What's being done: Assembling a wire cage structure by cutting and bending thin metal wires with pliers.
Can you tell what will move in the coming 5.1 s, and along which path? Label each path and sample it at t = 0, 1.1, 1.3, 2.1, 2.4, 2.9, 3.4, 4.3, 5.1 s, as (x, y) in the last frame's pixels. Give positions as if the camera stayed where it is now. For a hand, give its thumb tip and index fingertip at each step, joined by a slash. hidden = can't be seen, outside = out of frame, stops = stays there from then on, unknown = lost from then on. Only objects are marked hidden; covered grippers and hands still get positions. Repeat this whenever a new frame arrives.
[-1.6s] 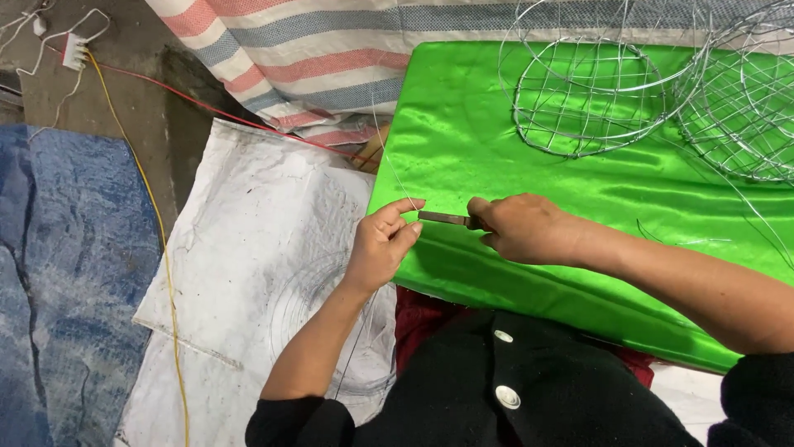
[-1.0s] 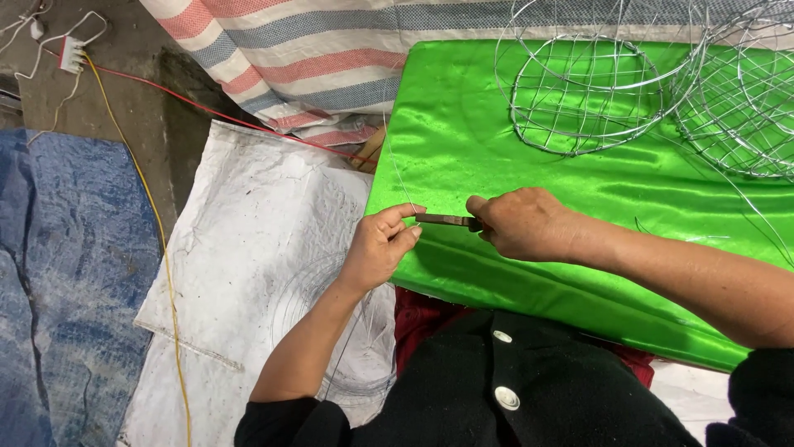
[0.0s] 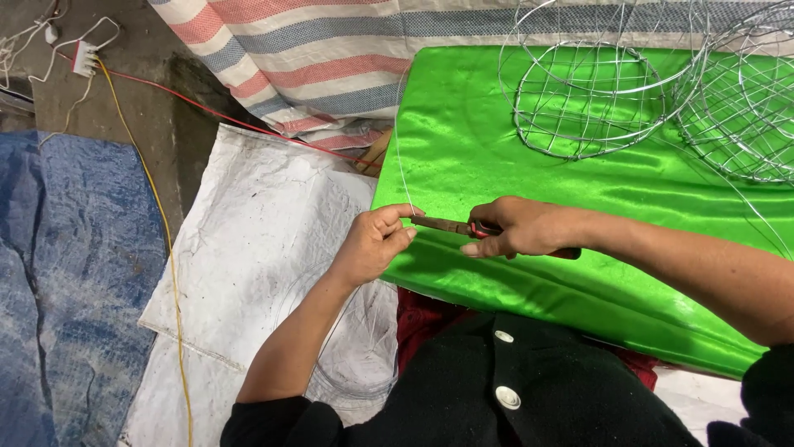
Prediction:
red and black pliers: (471, 230) (384, 186) (360, 178) (346, 223) (339, 233) (341, 204) (376, 213) (496, 210) (497, 224)
thin metal wire strand: (399, 161) (311, 129) (288, 141) (294, 153) (288, 160) (267, 193) (289, 131) (335, 136) (335, 180)
left hand: (410, 234)/(423, 214) (343, 197)/(349, 185) (324, 191)/(332, 182) (293, 225)/(305, 223) (284, 226)/(298, 227) (306, 227)/(310, 218) (314, 228)/(321, 207) (355, 225)/(369, 203) (367, 230)/(375, 240)
right hand: (469, 252)/(486, 247) (393, 212)/(405, 181) (368, 206)/(379, 173) (347, 229)/(356, 246) (332, 248)/(353, 255) (352, 213)/(356, 197) (366, 234)/(382, 232) (495, 232)/(503, 192) (318, 155)/(338, 159)

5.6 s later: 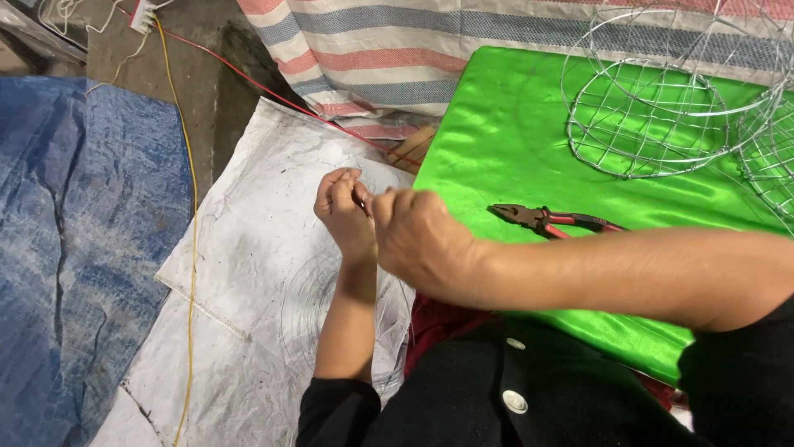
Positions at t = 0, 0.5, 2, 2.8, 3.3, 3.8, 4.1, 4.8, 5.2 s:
thin metal wire strand: (370, 205) (408, 208) (497, 193) (546, 204) (631, 289) (567, 256) (526, 277) (667, 282) (511, 334)
left hand: (350, 174)/(359, 173) (373, 182)/(382, 179) (391, 243)/(402, 243) (426, 221)/(434, 236) (420, 195)/(431, 199) (477, 305)/(490, 310) (457, 280)/(470, 282) (456, 217)/(465, 219) (514, 311)/(527, 306)
right hand: (405, 226)/(394, 206) (447, 233)/(427, 213) (512, 196)/(511, 203) (550, 213)/(562, 246) (502, 300)/(490, 286) (570, 256)/(563, 262) (533, 269)/(517, 280) (558, 302)/(552, 289) (501, 339)/(494, 333)

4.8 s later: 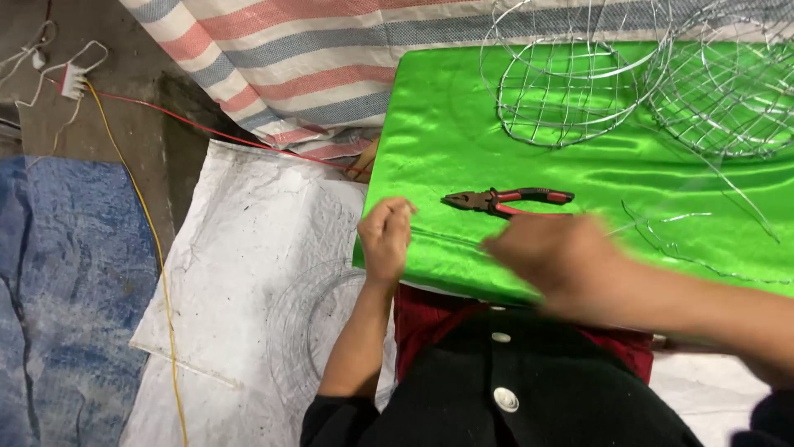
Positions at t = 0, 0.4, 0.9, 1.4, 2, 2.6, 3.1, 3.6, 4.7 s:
thin metal wire strand: (602, 233) (477, 316) (472, 304) (521, 226) (535, 250) (493, 307) (600, 265) (571, 222) (632, 151)
left hand: (408, 216)/(417, 217) (469, 289)/(479, 283) (425, 206)/(435, 212) (454, 289)/(467, 288) (441, 206)/(449, 216) (485, 272)/(489, 265) (439, 209)/(449, 220) (466, 222)/(479, 221) (278, 219)/(288, 220)
right hand: (511, 273)/(502, 263) (475, 324)/(467, 320) (480, 321)/(461, 305) (542, 218)/(529, 227) (547, 236)/(541, 252) (496, 309)/(494, 303) (540, 253)/(525, 244) (552, 219)/(537, 210) (653, 153)/(632, 144)

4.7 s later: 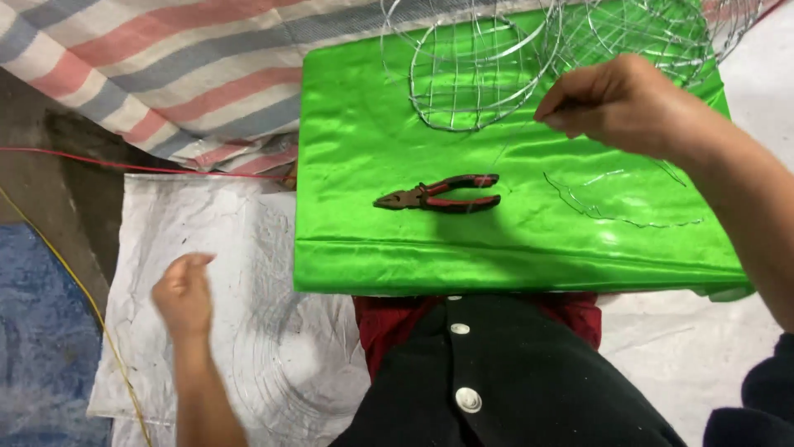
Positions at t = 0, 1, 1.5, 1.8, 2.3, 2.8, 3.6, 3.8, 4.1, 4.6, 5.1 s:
open wire cage frame: (475, 52) (475, 52) (475, 52) (475, 52) (475, 52) (477, 33) (382, 7) (358, 53) (359, 84) (361, 93) (361, 93)
thin metal wire strand: (540, 124) (597, 130) (597, 130) (592, 110) (577, 101) (574, 113) (614, 88) (648, 53) (617, 69) (411, 162) (373, 229)
thin metal wire strand: (664, 168) (664, 168) (664, 168) (619, 96) (596, 89) (600, 88) (636, 75) (658, 49) (620, 68) (388, 163) (344, 236)
left hand: (197, 258)/(210, 257) (308, 309)/(310, 314) (274, 277)/(275, 285) (281, 294)/(264, 294) (238, 239)/(225, 231) (494, 1)/outside outside outside (296, 65)/(269, 48) (394, 242)/(358, 170) (300, 184)/(310, 169)
right hand: (557, 126)/(537, 119) (599, 59)/(594, 29) (655, 194)/(678, 196) (673, 174)/(674, 185) (670, 157)/(661, 157) (666, 171)/(668, 176) (693, 189)/(688, 194) (762, 182)/(751, 186) (751, 193)/(740, 179) (539, 239)/(533, 243) (497, 264)/(498, 271)

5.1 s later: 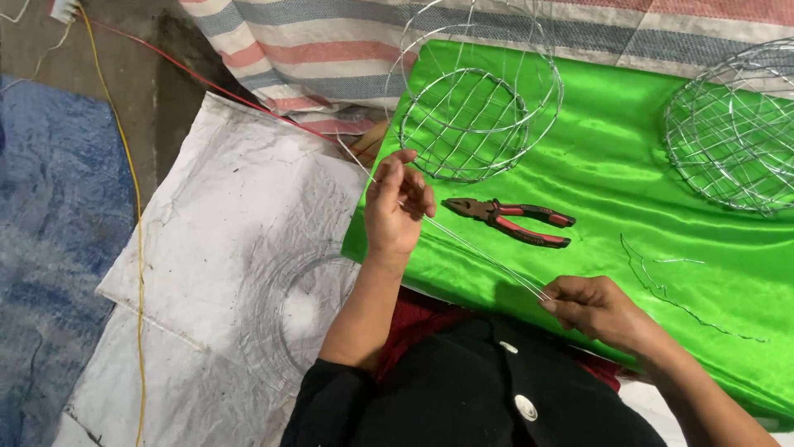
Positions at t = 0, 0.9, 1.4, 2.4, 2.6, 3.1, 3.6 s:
thin metal wire strand: (440, 228) (425, 211) (430, 241) (423, 264) (426, 268) (426, 265) (487, 237)
thin metal wire strand: (440, 225) (425, 207) (430, 238) (421, 248) (424, 250) (426, 262) (482, 230)
left hand: (395, 163)/(408, 152) (360, 141)/(379, 133) (350, 153)/(389, 161) (290, 165)/(315, 193) (289, 169)/(315, 197) (313, 173)/(338, 188) (395, 212)/(415, 218)
right hand: (546, 306)/(544, 313) (560, 250)/(558, 256) (561, 285)/(569, 299) (548, 317)/(544, 327) (547, 321)/(545, 328) (567, 313)/(555, 311) (664, 279)/(661, 285)

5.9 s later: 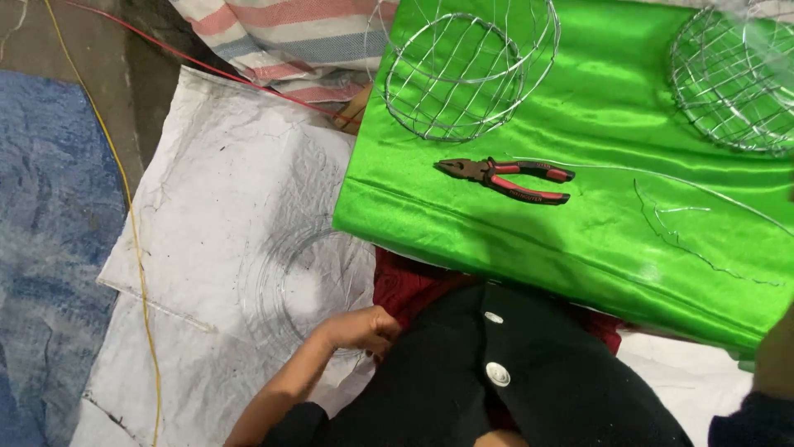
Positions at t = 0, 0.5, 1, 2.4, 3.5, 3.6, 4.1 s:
thin metal wire strand: hidden (498, 119) (386, 180) (392, 236) (407, 207) (407, 208) (359, 201)
left hand: (393, 349)/(386, 342) (319, 225)/(322, 203) (275, 189)/(287, 170) (315, 163)/(342, 167) (311, 144)/(338, 160) (308, 145)/(333, 158) (157, 164)/(188, 168)

